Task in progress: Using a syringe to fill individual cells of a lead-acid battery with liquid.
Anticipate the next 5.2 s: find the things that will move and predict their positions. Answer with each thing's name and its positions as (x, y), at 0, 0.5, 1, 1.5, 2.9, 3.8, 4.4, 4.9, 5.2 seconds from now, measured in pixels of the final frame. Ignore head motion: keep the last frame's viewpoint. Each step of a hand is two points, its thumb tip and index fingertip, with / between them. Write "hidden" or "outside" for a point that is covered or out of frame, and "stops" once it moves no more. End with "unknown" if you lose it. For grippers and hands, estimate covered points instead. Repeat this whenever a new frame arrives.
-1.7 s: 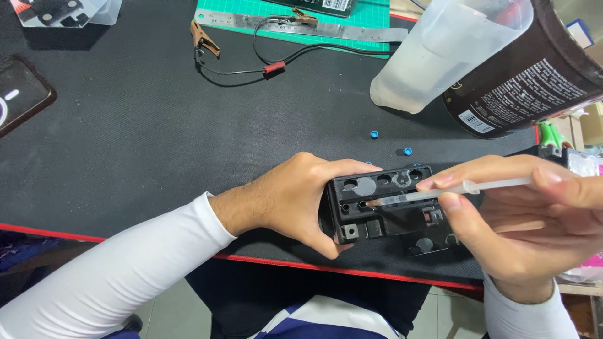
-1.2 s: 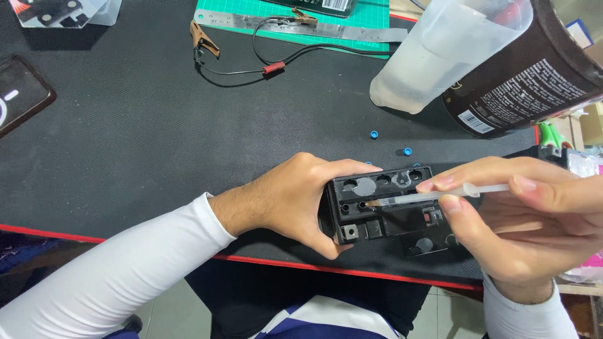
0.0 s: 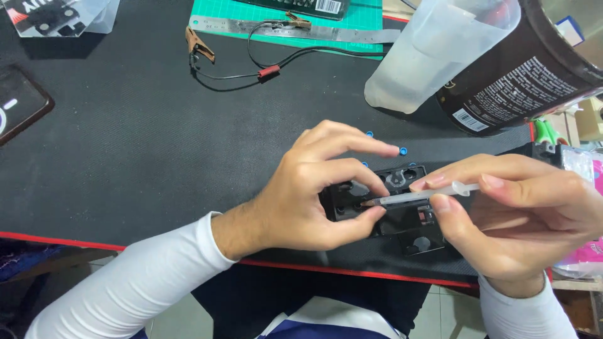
thin clear plastic syringe: (424, 195) (435, 190) (445, 193) (446, 194) (444, 203) (448, 203) (442, 193) outside outside
left hand: (381, 205)/(380, 197) (385, 202)/(374, 205) (384, 201)/(372, 203) (386, 205)/(374, 205) (389, 206)/(379, 203) (388, 205)/(377, 203) (399, 210)/(390, 194) outside unknown
right hand: (437, 193)/(485, 182) (495, 177)/(509, 181) (569, 186)/(556, 173) (483, 183)/(500, 194) (489, 200)/(518, 189) (491, 208)/(525, 172) (441, 195)/(442, 187) outside outside

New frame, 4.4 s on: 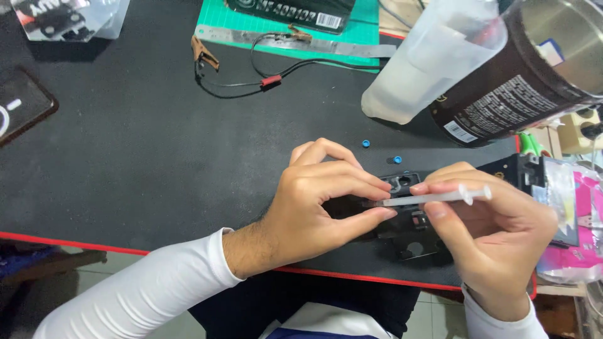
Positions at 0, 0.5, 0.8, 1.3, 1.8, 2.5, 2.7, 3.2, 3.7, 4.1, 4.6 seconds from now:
thin clear plastic syringe: (433, 198) outside outside (531, 14) (524, 8) outside outside outside outside outside outside
left hand: (393, 213)/(386, 198) outside unknown
right hand: (432, 199)/(433, 193) outside outside (501, 8)/(502, 18) (490, 13)/(504, 14) (490, 17)/(505, 31) (485, 21)/(501, 31) (479, 29)/(493, 26) (485, 24)/(503, 11) (516, 13)/(511, 10) (530, 8)/outside

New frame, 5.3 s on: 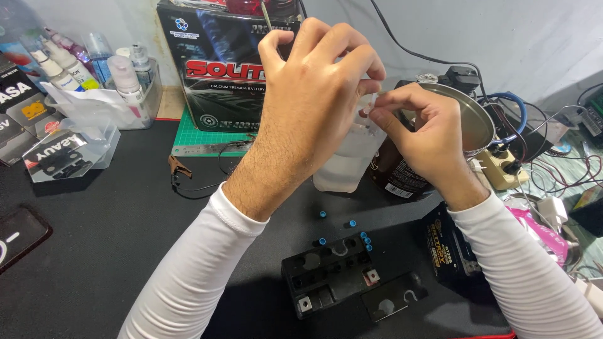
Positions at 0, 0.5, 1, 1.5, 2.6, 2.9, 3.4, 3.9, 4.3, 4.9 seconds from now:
thin clear plastic syringe: (370, 104) (365, 101) (365, 104) (363, 104) (364, 105) (362, 103) (360, 103) (356, 109) (361, 105) (353, 105)
left hand: (366, 77)/(368, 78) (347, 48)/(349, 56) (353, 69)/(350, 78) (350, 61)/(350, 74) (354, 68)/(356, 74) (339, 54)/(344, 64) (326, 59)/(336, 65) (338, 71)/(336, 75) (328, 58)/(333, 73) (341, 68)/(337, 73)
right hand: (371, 111)/(376, 104) (364, 115)/(369, 110) (365, 114)/(370, 108) (357, 125)/(356, 112) (357, 123)/(359, 116) (357, 123)/(360, 119) (357, 121)/(360, 116) (350, 124)/(357, 127) (355, 118)/(361, 114) (398, 107)/(383, 79)

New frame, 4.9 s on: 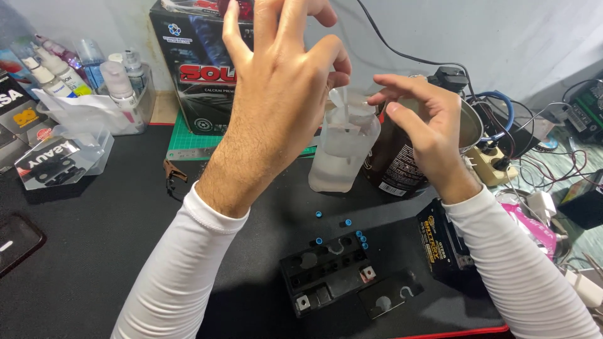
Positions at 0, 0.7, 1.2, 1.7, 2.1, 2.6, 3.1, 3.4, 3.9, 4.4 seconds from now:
thin clear plastic syringe: (345, 105) (342, 104) (341, 104) (341, 103) (341, 103) (348, 112) (398, 116) (428, 118) (477, 122) (388, 281)
left hand: (332, 70)/(328, 75) (327, 60)/(323, 62) (329, 57)/(321, 59) (327, 55)/(320, 56) (328, 56)/(319, 57) (353, 85)/(344, 78) (335, 81)/(357, 102) (361, 88)/(368, 110) (399, 224)/(383, 133) (287, 213)/(290, 201)
right hand: (388, 107)/(374, 80) (385, 104)/(373, 90) (384, 104)/(372, 91) (384, 104)/(372, 91) (384, 104)/(372, 91) (389, 95)/(356, 86) (406, 108)/(368, 122) (417, 123)/(384, 123) (496, 116)/(428, 117) (448, 237)/(398, 273)

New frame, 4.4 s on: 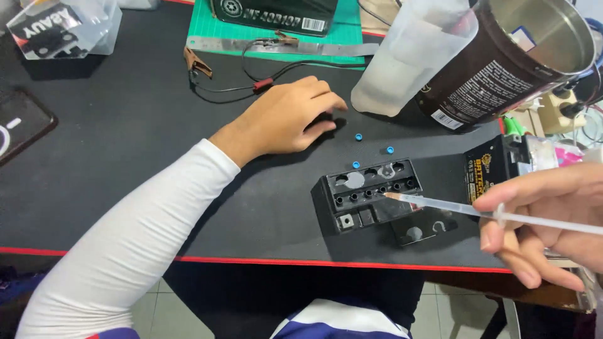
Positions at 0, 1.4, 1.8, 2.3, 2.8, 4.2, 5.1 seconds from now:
thin clear plastic syringe: (471, 210) (447, 201) (447, 201) (443, 199) (441, 199) (417, 180) (407, 163)
left hand: (332, 126)/(338, 112) (329, 142)/(337, 127) (329, 142)/(336, 128) (330, 142)/(337, 128) (328, 142)/(337, 127) (377, 167)/(405, 140) (386, 187)/(391, 182)
right hand: outside/(476, 204) (562, 162)/(452, 202) (557, 163)/(451, 203) (552, 210)/(452, 200) (533, 207)/(452, 199) (453, 173)/(415, 166) (415, 156)/(402, 141)

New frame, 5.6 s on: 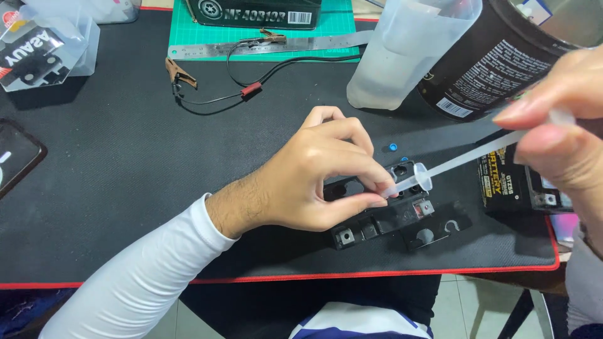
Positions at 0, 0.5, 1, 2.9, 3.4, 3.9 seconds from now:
thin clear plastic syringe: (418, 178) (413, 175) (400, 178) (395, 180) stops
right hand: (516, 126)/(491, 125) (483, 145)/(529, 80) (413, 171)/(413, 162) unknown

